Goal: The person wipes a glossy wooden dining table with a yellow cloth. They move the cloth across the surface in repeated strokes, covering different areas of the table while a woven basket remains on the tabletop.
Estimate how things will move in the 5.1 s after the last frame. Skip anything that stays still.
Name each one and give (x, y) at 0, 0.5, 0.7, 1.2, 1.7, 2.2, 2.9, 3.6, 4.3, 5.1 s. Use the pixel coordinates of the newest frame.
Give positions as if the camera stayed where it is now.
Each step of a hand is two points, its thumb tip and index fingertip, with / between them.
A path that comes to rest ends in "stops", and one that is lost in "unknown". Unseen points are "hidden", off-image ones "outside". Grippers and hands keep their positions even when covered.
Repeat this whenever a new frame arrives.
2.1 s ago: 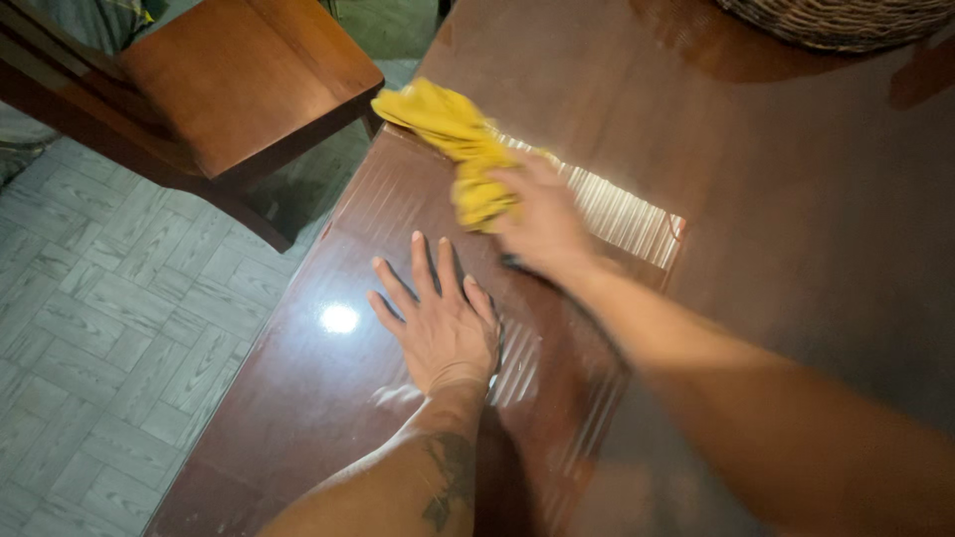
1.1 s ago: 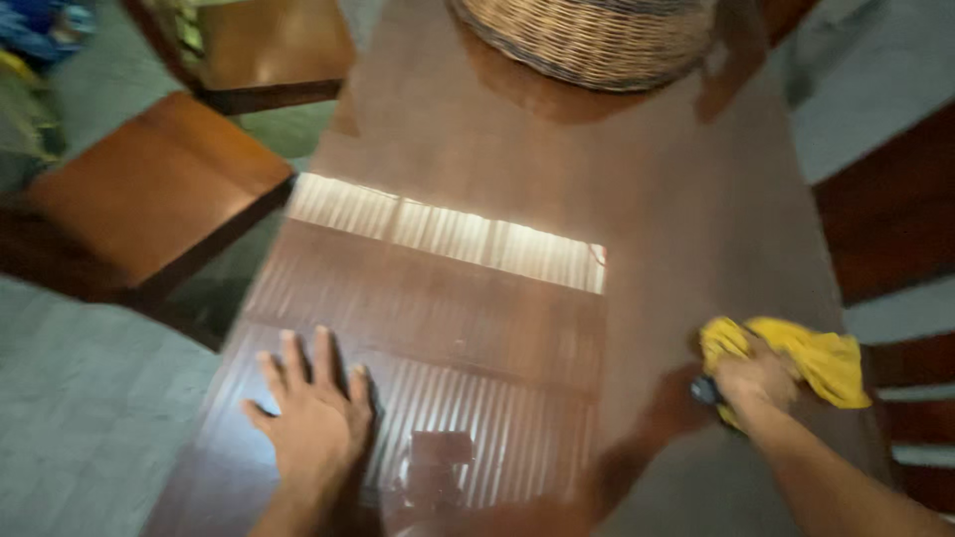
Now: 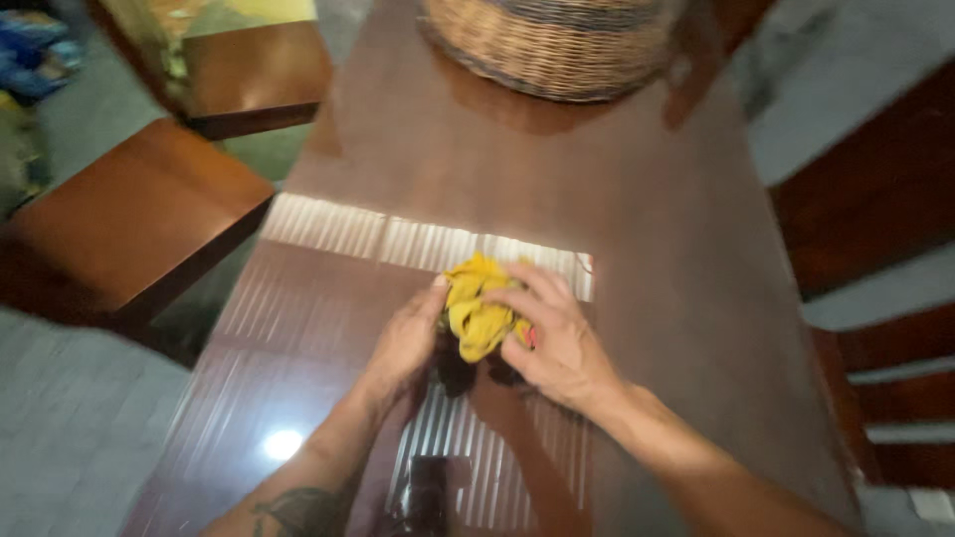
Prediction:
yellow cloth: (479, 306) (564, 322) (577, 330) (524, 308) (319, 324) (691, 363) (634, 355) (287, 423) (811, 470) (927, 466)
left hand: (442, 280)/(454, 280) (394, 344)/(375, 323) (335, 386)/(298, 345) (341, 385)/(302, 342) (319, 382)/(279, 341) (304, 384)/(277, 347) (274, 424)/(235, 389) (301, 414)/(268, 374) (444, 408)/(409, 356) (436, 405)/(399, 359)
right hand: (512, 341)/(492, 302) (576, 348)/(581, 298) (558, 341)/(583, 290) (477, 304)/(517, 261) (317, 351)/(287, 320) (700, 369)/(717, 349) (549, 359)/(581, 331) (341, 447)/(314, 408) (839, 498)/(852, 468) outside

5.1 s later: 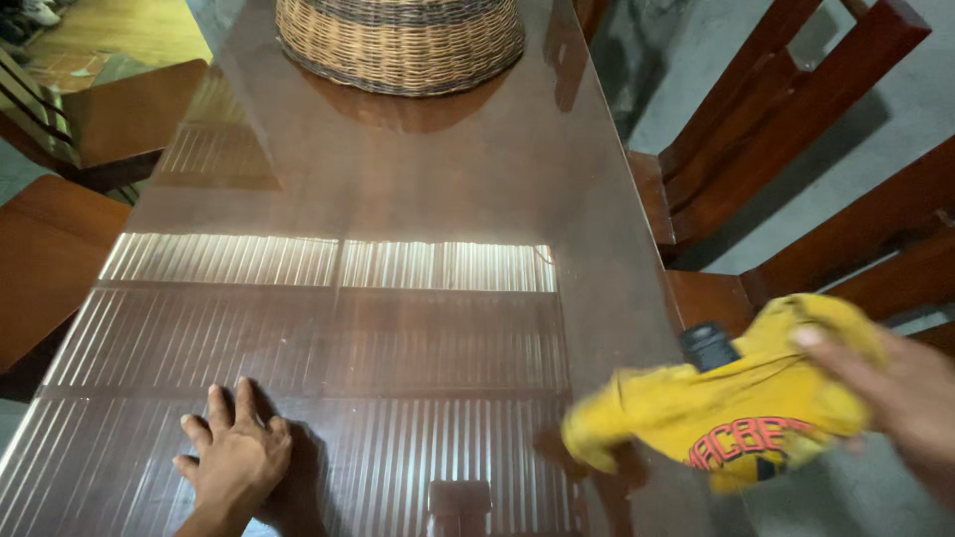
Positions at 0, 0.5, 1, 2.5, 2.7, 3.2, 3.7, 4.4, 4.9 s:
yellow cloth: (731, 400) (710, 421) (590, 437) (562, 401) (452, 404) outside (414, 468) (569, 392) (205, 455)
left hand: (281, 422)/(240, 381) (289, 421)/(245, 381) (299, 427)/(255, 388) (281, 463)/(264, 412) (199, 484)/(177, 434) (43, 530)/(112, 518) (229, 432)/(206, 393) (251, 443)/(220, 402) (192, 450)/(155, 437)
right hand: (806, 349)/(803, 358) (787, 382)/(767, 394) (567, 417)/(627, 387) (543, 435)/(556, 386) (432, 453)/(441, 398) outside (428, 522)/(409, 476) (552, 406)/(579, 379) (236, 531)/(212, 482)

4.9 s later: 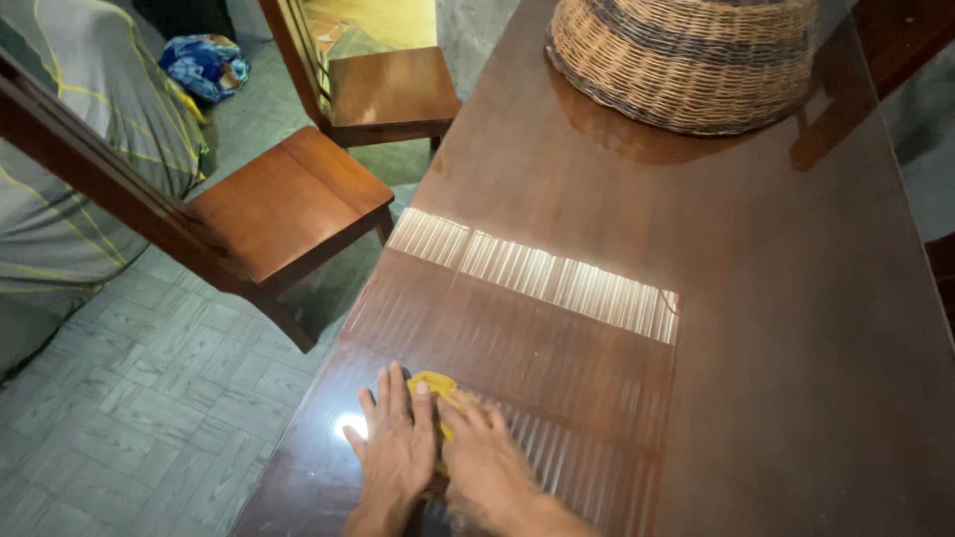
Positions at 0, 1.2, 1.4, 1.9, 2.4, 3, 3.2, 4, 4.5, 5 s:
yellow cloth: (434, 400) (580, 313) (388, 315) (632, 295) (934, 505) (466, 253) (362, 306) (952, 460) (676, 282) (513, 317)
left hand: (424, 392)/(390, 368) (442, 371)/(386, 350) (447, 392)/(387, 359) (438, 380)/(384, 365) (436, 378)/(380, 364) (443, 380)/(387, 359) (449, 399)/(387, 370) (435, 376)/(380, 360) (456, 340)/(423, 303) (452, 337)/(420, 303)
right hand: (451, 478)/(436, 426) (565, 334)/(581, 300) (409, 357)/(395, 326) (638, 316)/(636, 284) (906, 448)/outside (459, 298)/(462, 264) (384, 349)/(357, 319) (929, 419)/outside (645, 290)/(672, 263) (526, 366)/(507, 326)

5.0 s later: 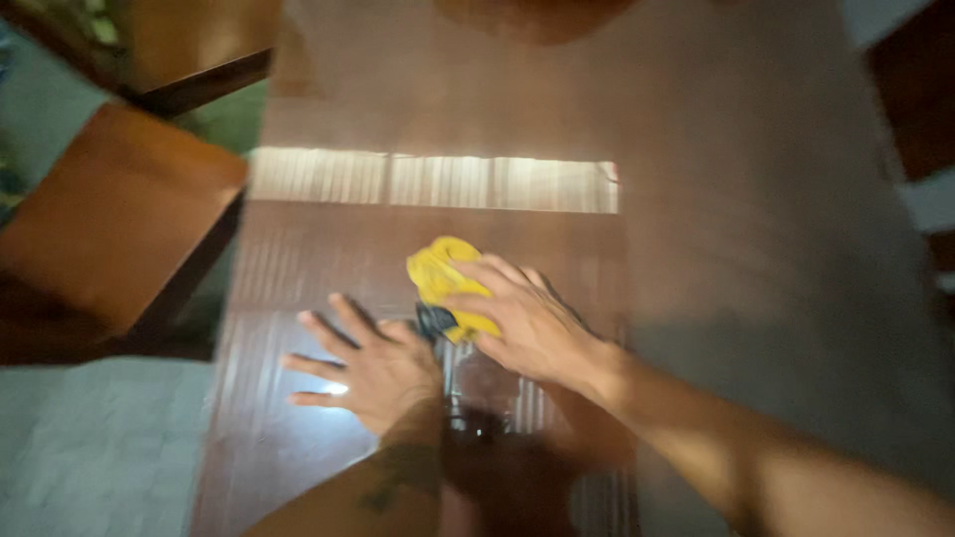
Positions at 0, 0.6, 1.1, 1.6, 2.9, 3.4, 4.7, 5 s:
yellow cloth: (451, 286) (803, 296) (694, 182) (742, 188) (441, 89) (318, 115) (267, 228) (266, 228)
right hand: (482, 340)/(447, 300) (795, 302)/(820, 277) (676, 195)/(693, 164) (748, 205)/(760, 172) (438, 125)/(427, 89) (328, 141)/(299, 118) (297, 274)/(260, 242) (297, 275)/(261, 243)

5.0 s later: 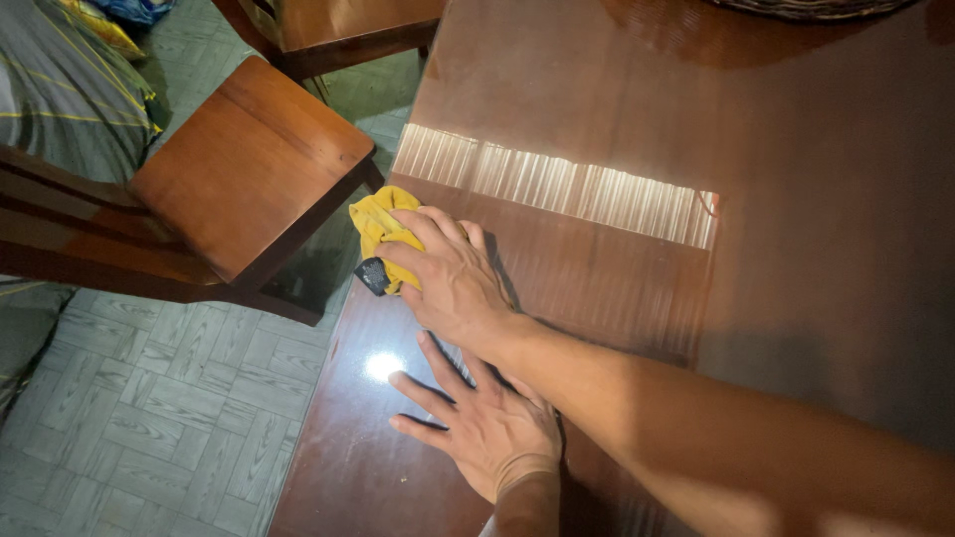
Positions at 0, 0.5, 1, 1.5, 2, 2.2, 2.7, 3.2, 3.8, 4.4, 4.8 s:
yellow cloth: (386, 237) (389, 236) (392, 236) (407, 226) outside outside outside outside outside outside outside
left hand: (507, 365)/(452, 330) (508, 364)/(453, 330) (509, 363)/(453, 327) (505, 360)/(453, 321) (497, 355)/(447, 316) (489, 353)/(438, 319) (634, 410)/(572, 345) outside/(785, 509) outside/(816, 514) outside outside
right hand: (409, 291)/(380, 253) (410, 291)/(381, 253) (412, 292)/(383, 253) (449, 267)/(420, 234) (943, 297)/outside outside outside outside outside outside outside

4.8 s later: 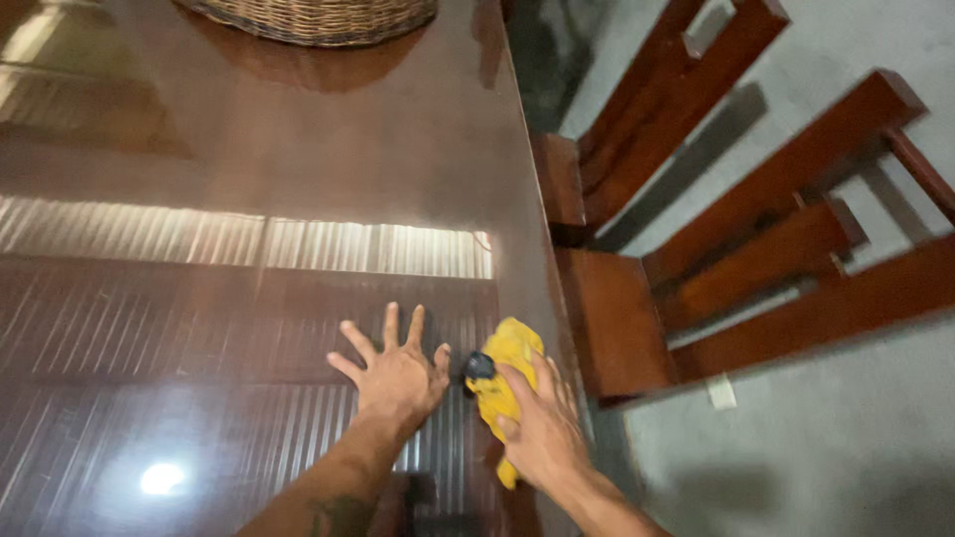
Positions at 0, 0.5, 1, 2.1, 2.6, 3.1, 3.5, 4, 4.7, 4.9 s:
yellow cloth: (503, 385) (495, 323) (475, 264) (397, 121) (382, 182) (403, 93) (412, 67) (416, 64) (404, 90) (388, 156)
left hand: (442, 352)/(411, 309) (450, 339)/(406, 305) (454, 317)/(408, 287) (309, 279)/(255, 293) (320, 281)/(262, 297) (314, 277)/(257, 291) stops
right hand: (504, 422)/(505, 360) (503, 360)/(482, 307) (487, 288)/(466, 244) (401, 146)/(395, 117) (394, 205)/(379, 179) (406, 104)/(404, 78) (410, 75)/(420, 55) (410, 75)/(420, 55) (401, 111)/(406, 86) (400, 183)/(390, 157)

